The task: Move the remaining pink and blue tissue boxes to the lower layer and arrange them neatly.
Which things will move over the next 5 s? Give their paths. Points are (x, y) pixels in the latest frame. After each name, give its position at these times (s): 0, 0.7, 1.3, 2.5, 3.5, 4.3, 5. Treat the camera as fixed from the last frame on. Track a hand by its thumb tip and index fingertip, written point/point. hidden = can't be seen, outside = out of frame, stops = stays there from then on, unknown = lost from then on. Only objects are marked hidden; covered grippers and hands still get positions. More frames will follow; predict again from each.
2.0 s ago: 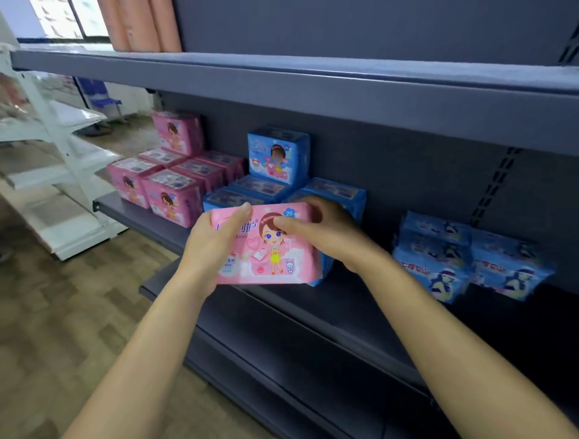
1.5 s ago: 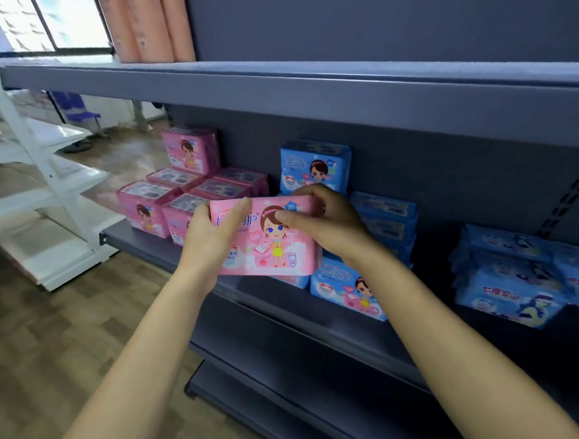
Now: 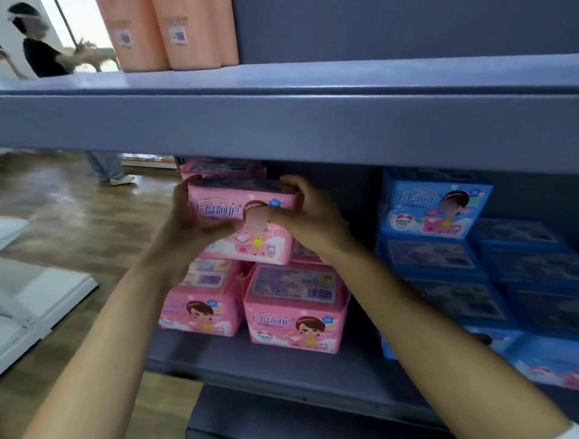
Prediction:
pink tissue pack with cartoon girl: (242, 222) (196, 211) (197, 214) (200, 217) (178, 211) hidden hidden
left hand: (241, 230)/(216, 184) (199, 227)/(187, 189) (180, 196)/(193, 183) (197, 223)/(196, 167) (251, 236)/(257, 184) outside outside
right hand: (262, 210)/(275, 180) (205, 206)/(235, 176) (213, 209)/(241, 174) (224, 219)/(236, 170) (257, 231)/(277, 180) outside outside

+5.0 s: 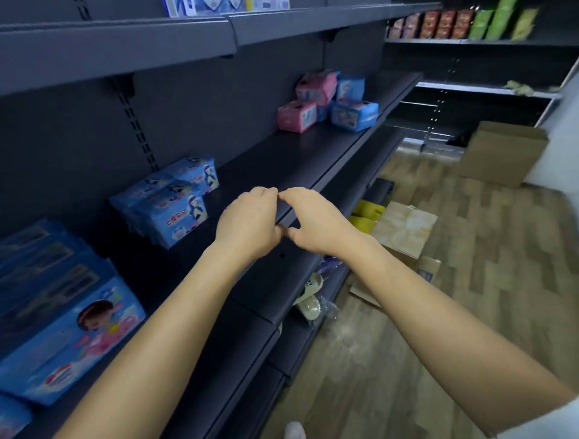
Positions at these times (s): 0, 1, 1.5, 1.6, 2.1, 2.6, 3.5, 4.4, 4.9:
blue tissue pack with cartoon girl: (354, 115) (354, 115) (354, 115) (355, 112) (351, 129) (349, 128) (335, 129) (323, 122) (307, 130)
left hand: (282, 222)/(272, 192) (332, 140)/(318, 131) (354, 114)/(335, 108) (354, 110)/(336, 103) (358, 102)/(349, 95) (356, 104)/(343, 95) (345, 123)/(327, 104) (331, 95)/(328, 84) (314, 95)/(298, 110)
right hand: (288, 226)/(277, 193) (331, 146)/(332, 133) (363, 115)/(365, 106) (367, 110)/(369, 102) (362, 102)/(368, 104) (360, 102)/(363, 100) (349, 114)/(354, 99) (338, 112)/(339, 88) (333, 123)/(321, 96)

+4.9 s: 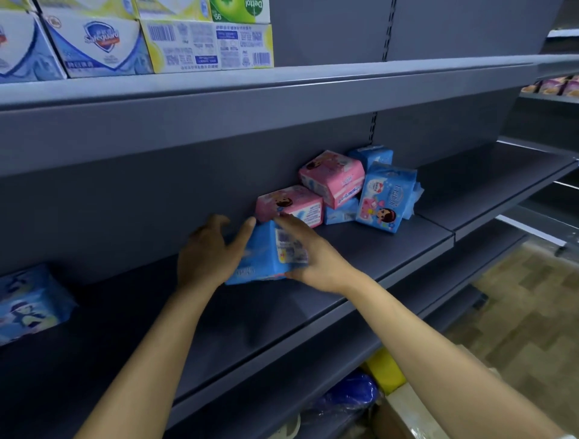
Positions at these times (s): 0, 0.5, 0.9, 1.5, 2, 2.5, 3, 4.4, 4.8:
blue tissue pack with cartoon girl: (265, 252) (264, 280) (246, 282) (216, 316) (193, 324) (8, 435) outside outside hidden
left hand: (251, 218)/(231, 230) (257, 281)/(244, 266) (248, 310)/(208, 224) (217, 332)/(214, 268) (184, 358)/(162, 307) outside outside unknown
right hand: (285, 271)/(276, 216) (283, 261)/(273, 243) (253, 293)/(241, 242) (225, 333)/(220, 272) (201, 341)/(179, 299) outside outside unknown

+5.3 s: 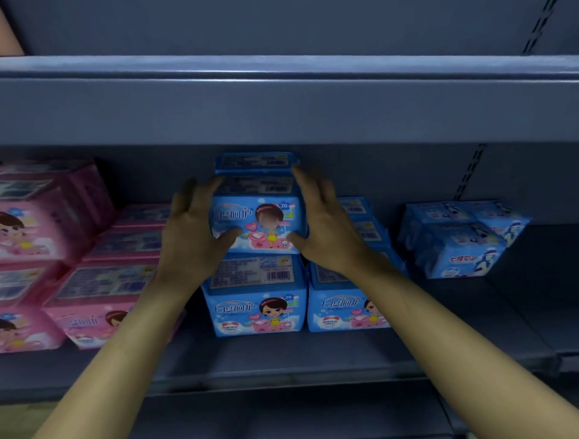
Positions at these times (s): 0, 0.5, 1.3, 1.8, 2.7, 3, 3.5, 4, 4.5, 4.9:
blue tissue pack with cartoon girl: (258, 215) (258, 214) (260, 213) (259, 214) (268, 210) (236, 213) (236, 213) hidden hidden hidden
left hand: (237, 231)/(216, 179) (231, 249)/(221, 225) (238, 224)/(223, 167) (250, 227)/(240, 170) (271, 220)/(261, 172) (335, 221)/(329, 179) (518, 244)/(527, 203) outside outside outside
right hand: (288, 233)/(290, 167) (285, 243)/(296, 193) (269, 223)/(277, 170) (279, 222)/(264, 170) (283, 189)/(298, 153) (346, 207)/(354, 184) (525, 255)/(526, 225) outside outside outside

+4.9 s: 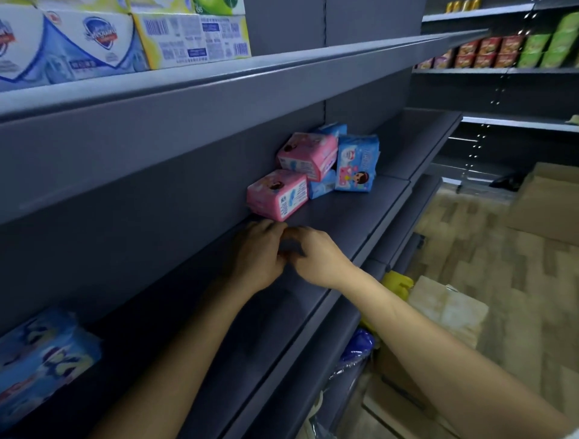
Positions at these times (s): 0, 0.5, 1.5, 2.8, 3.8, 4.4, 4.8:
pink tissue pack with cartoon girl: (277, 195) (277, 194) (264, 199) (227, 221) (145, 326) (126, 401) outside
left hand: (284, 247)/(286, 225) (292, 217)/(282, 187) (290, 217)/(271, 191) (211, 216)/(213, 203) (134, 347)/(71, 329) outside outside
right hand: (295, 254)/(274, 236) (302, 212)/(301, 195) (271, 187)/(283, 185) (264, 207)/(252, 207) (179, 257)/(160, 253) outside/(96, 399) outside

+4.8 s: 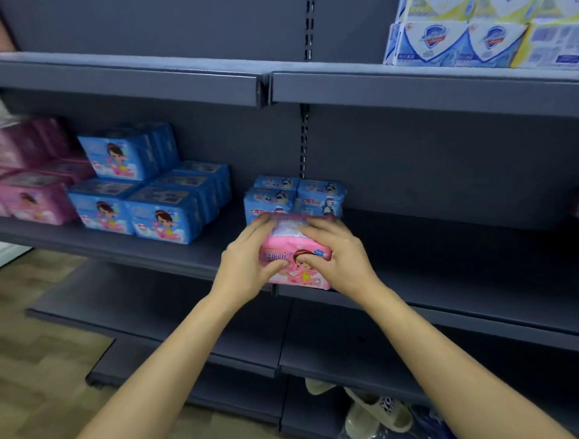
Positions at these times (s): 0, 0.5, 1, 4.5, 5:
pink tissue pack with cartoon girl: (295, 253) (168, 246) (28, 226) (74, 142) (76, 142)
left hand: (288, 263)/(274, 220) (159, 257)/(152, 219) (19, 237)/(10, 201) (60, 124)/(70, 121) (52, 123)/(67, 119)
right hand: (296, 256)/(300, 225) (167, 250)/(173, 219) (27, 227)/(35, 199) (80, 136)/(84, 121) (83, 136)/(91, 121)

